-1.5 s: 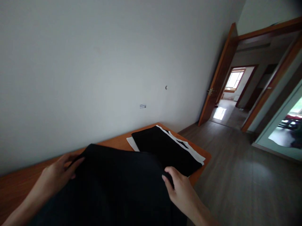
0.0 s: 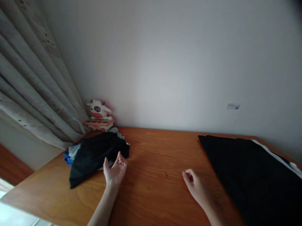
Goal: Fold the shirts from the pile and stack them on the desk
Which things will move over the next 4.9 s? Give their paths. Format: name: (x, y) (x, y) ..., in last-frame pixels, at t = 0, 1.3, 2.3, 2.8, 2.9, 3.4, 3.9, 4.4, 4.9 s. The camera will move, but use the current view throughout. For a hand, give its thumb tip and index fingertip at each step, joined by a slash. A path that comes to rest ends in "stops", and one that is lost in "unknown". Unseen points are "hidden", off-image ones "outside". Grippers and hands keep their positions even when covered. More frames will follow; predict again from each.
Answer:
black graphic T-shirt: (95, 154) (155, 170) (180, 161) (163, 171) (163, 173) (161, 174) (160, 174) (160, 175) (158, 174)
left hand: (108, 158)/(119, 153) (149, 154)/(148, 155) (150, 162)/(150, 160) unknown
right hand: (182, 172)/(184, 178) (176, 188)/(180, 164) (212, 169)/(199, 161) (194, 167)/(195, 158) (185, 170)/(190, 161) (197, 173)/(194, 169) (181, 177)/(184, 164) (210, 170)/(206, 167) (190, 170)/(201, 164)

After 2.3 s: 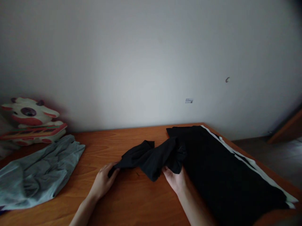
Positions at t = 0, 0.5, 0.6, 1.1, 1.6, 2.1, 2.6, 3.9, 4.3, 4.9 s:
black graphic T-shirt: (151, 158) (135, 173) (134, 175) (133, 177) (132, 178) (132, 179) (129, 179) (133, 186) (135, 178) (137, 180)
right hand: (177, 158)/(167, 154) (163, 160)/(164, 151) (156, 166)/(160, 155) (165, 166)/(163, 163) (152, 174)/(154, 160) (176, 159)/(173, 156) (160, 164)/(169, 155) (139, 165)/(139, 160) (156, 143)/(156, 135) (167, 170)/(168, 167)

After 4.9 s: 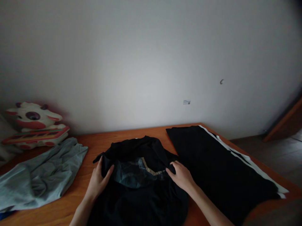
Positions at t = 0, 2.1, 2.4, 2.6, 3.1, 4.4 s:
black graphic T-shirt: (139, 179) (134, 185) (132, 186) (132, 186) (136, 184) (140, 182)
right hand: (168, 167)/(168, 165) (200, 196)/(196, 195) (179, 170)/(182, 175) (167, 173)/(173, 177) (184, 139)/(184, 137) (174, 179)/(174, 177)

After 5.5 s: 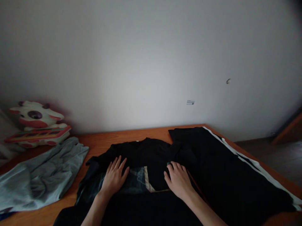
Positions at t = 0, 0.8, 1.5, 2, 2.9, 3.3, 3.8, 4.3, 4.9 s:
left hand: (127, 169)/(126, 159) (128, 168)/(126, 159) (125, 163)/(123, 159) (125, 154)/(125, 150) (120, 154)/(118, 150) (120, 152)/(118, 150) (116, 154)/(115, 150) (117, 151)/(116, 148) (135, 158)/(134, 149)
right hand: (166, 171)/(166, 167) (147, 140)/(149, 135) (152, 158)/(149, 155) (152, 161)/(149, 158) (152, 153)/(151, 152) (153, 151)/(153, 150) (155, 150)/(153, 148) (154, 150)/(152, 148) (153, 151)/(150, 150)

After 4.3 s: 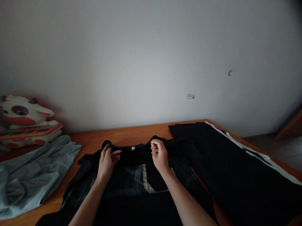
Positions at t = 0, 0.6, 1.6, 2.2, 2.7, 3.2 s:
left hand: (111, 148)/(110, 145) (132, 155)/(131, 145) (128, 148)/(129, 150) (110, 146)/(108, 142) (114, 146)/(111, 144) (120, 143)/(118, 138)
right hand: (153, 145)/(151, 143) (152, 146)/(149, 145) (152, 145)/(148, 145) (153, 144)/(151, 144) (152, 138)/(151, 140) (147, 145)/(146, 139)

